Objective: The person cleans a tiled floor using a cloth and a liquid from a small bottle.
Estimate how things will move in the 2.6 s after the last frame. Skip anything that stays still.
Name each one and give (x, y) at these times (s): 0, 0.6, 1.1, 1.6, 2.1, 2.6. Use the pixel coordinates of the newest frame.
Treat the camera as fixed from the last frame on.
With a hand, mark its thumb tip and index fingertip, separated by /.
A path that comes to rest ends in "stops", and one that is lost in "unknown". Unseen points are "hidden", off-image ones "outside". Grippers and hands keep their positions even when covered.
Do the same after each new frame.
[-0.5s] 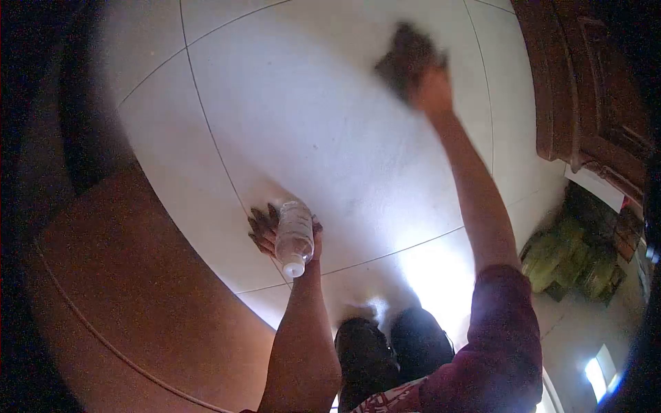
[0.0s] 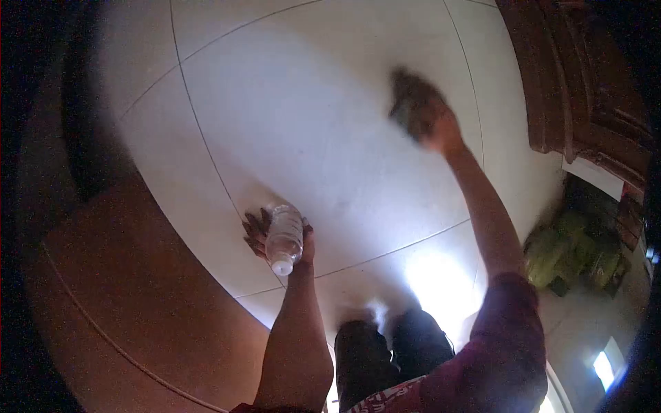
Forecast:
dark gray cleaning cloth: (413, 103) (444, 103) (349, 178) (370, 136) (426, 262) (426, 265)
small clear plastic bottle with white cap: (284, 237) (286, 235) (287, 236) (285, 231) (280, 227) (327, 281)
left hand: (308, 216)/(261, 208) (308, 212)/(262, 204) (307, 213)/(262, 204) (266, 233)/(273, 211) (301, 211)/(261, 207) (345, 280)/(327, 264)
right hand: (411, 115)/(407, 93) (431, 114)/(447, 91) (353, 189)/(336, 180) (363, 156)/(357, 131) (426, 275)/(443, 261) (427, 275)/(446, 261)

